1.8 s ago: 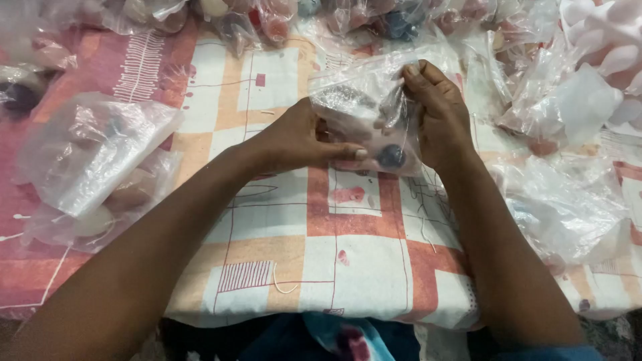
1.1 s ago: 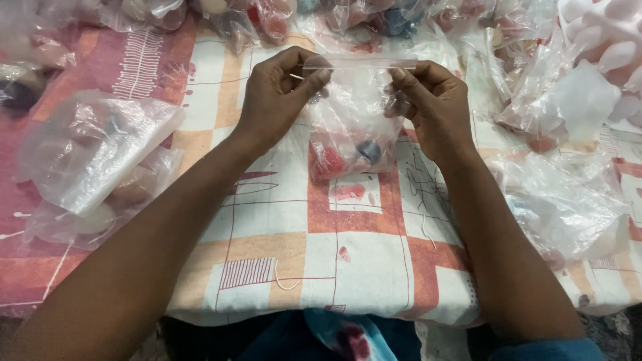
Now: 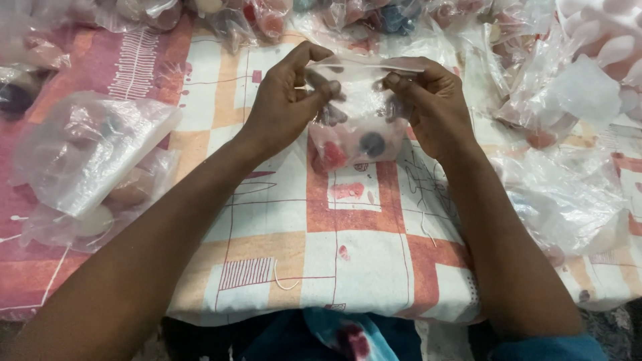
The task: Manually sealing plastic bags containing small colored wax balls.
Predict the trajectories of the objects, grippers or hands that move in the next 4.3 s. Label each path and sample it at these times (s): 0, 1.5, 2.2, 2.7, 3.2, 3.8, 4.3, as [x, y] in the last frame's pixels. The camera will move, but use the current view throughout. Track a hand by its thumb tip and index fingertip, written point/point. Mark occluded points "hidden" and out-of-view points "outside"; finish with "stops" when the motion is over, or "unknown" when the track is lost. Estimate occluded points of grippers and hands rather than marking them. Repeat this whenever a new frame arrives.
clear bag with red and dark blue wax balls: [358, 115] [359, 127] [347, 131] [350, 128] [311, 156] [334, 170] [319, 159]
frosted bag with pink and pale blue wax balls: [92, 148] [92, 148] [92, 148] [129, 129] [356, 143] [364, 156] [354, 144]
clear bag with cream and brown wax balls: [108, 208] [108, 208] [108, 208] [108, 208] [108, 208] [108, 208] [148, 195]
left hand: [338, 85]/[338, 62] [358, 108]/[342, 87] [275, 127]/[274, 65] [121, 200]/[90, 158] [315, 130]/[315, 118] [346, 120]/[345, 95] [129, 245]/[134, 210]
right hand: [394, 81]/[389, 70] [378, 101]/[377, 87] [365, 112]/[368, 99] [368, 109]/[370, 104] [363, 124]/[359, 104] [367, 130]/[365, 121] [359, 132]/[359, 120]

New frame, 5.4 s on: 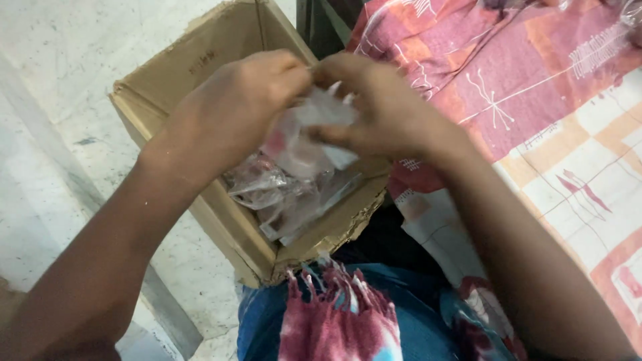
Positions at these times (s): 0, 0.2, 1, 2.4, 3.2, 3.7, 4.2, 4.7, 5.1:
clear bag with red and dark blue wax balls: [293, 142] [279, 137] hidden hidden hidden hidden hidden hidden hidden
frosted bag with pink and pale blue wax balls: [311, 135] [285, 133] hidden hidden hidden hidden hidden hidden hidden
clear bag with cream and brown wax balls: [286, 140] [266, 144] hidden hidden hidden hidden hidden hidden hidden
left hand: [289, 101]/[303, 84] [260, 115]/[270, 105] [411, 144]/[415, 126] outside outside outside outside outside outside
right hand: [317, 134]/[312, 83] [295, 116]/[279, 96] [629, 152]/[635, 145] outside outside outside outside outside outside

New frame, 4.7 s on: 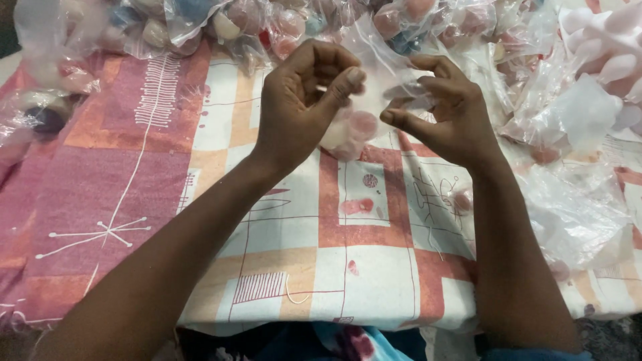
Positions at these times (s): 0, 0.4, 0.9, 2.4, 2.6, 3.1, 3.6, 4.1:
clear bag with cream and pink wax balls: [369, 95] [381, 102] [380, 127] [372, 106] stops
left hand: [352, 82]/[349, 69] [363, 155]/[351, 84] [365, 146]/[365, 121] [335, 68]/[330, 65] [335, 68]/[330, 66] [330, 67]/[327, 64] [333, 66]/[330, 59] [339, 73]/[332, 70]
right hand: [386, 122]/[395, 103] [423, 100]/[421, 98] [433, 80]/[433, 70] [434, 84]/[432, 83] [443, 81]/[440, 83] [444, 79]/[445, 81] [430, 76]/[432, 78] [431, 74]/[428, 77]

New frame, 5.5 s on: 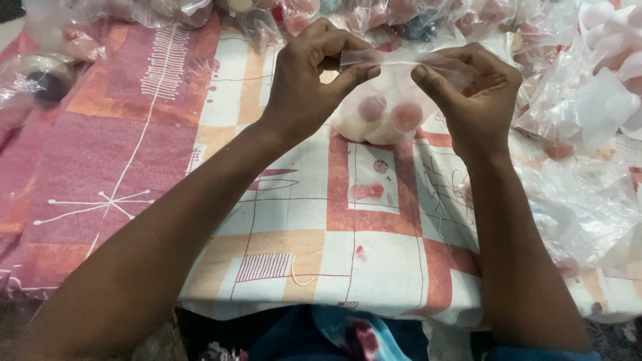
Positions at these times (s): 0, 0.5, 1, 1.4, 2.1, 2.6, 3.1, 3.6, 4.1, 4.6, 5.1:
clear bag with cream and pink wax balls: [386, 98] [383, 103] [383, 105] [383, 101] [381, 94] [385, 85] [381, 100] [379, 112] [378, 103] [297, 70] [180, 179]
left hand: [378, 71]/[371, 58] [385, 81]/[377, 62] [388, 80]/[378, 67] [384, 76]/[378, 61] [379, 65]/[367, 62] [376, 49]/[368, 40] [384, 63]/[374, 62] [400, 86]/[385, 80] [392, 74]/[377, 75] outside [344, 128]/[334, 94]
right hand: [420, 71]/[428, 61] [411, 79]/[417, 69] [405, 84]/[410, 78] [412, 80]/[417, 75] [433, 71]/[434, 69] [441, 58]/[443, 53] [431, 87]/[433, 79] [417, 88]/[421, 85] [430, 79]/[428, 75] [388, 111]/[394, 93] [405, 120]/[409, 118]

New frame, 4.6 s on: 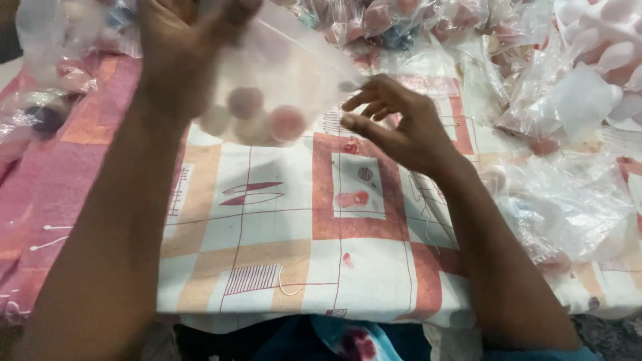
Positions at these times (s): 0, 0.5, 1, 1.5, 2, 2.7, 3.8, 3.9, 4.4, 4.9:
clear bag with cream and pink wax balls: [271, 85] [123, 191] stops
clear bag with dusty pink wax balls: [391, 14] [391, 14] [391, 14] [370, 10] [335, 82] [335, 119] [363, 116] [363, 114] [354, 118] [341, 116]
left hand: [249, 0]/[240, 2] [307, 138]/[298, 106] [345, 103]/[344, 100] [342, 107]/[340, 102] [318, 64]/[332, 78] [316, 89]/[323, 64] [342, 114]/[332, 95] [345, 118]/[334, 92] [349, 123]/[338, 100] [336, 89]/[342, 97]
right hand: [350, 119]/[356, 100] [373, 125]/[379, 122] [379, 111]/[385, 97] [378, 23]/[391, 1] [396, 84]/[392, 67] [364, 119]/[369, 114] [387, 82]/[384, 85] [389, 77]/[388, 81] [367, 104]/[372, 94] [366, 100]/[362, 96]

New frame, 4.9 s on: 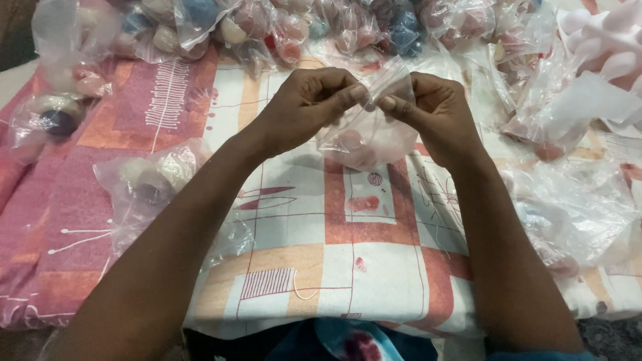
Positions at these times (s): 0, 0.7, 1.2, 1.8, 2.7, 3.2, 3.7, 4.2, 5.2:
clear bag with dusty pink wax balls: [369, 120] [370, 133] [393, 110] [380, 114] [379, 109] [377, 109] [372, 111] [369, 114] [363, 123]
left hand: [360, 94]/[364, 102] [374, 126]/[356, 110] [365, 108]/[355, 68] [350, 81]/[348, 59] [341, 69]/[337, 53] [344, 70]/[339, 57] [348, 74]/[348, 59] [344, 76]/[346, 61] [356, 83]/[344, 77]
right hand: [388, 105]/[382, 101] [382, 130]/[383, 97] [429, 73]/[431, 73] [443, 78]/[446, 82] [444, 77]/[444, 79] [437, 79]/[440, 80] [430, 82]/[432, 85] [419, 83]/[425, 87] [391, 100]/[399, 90]

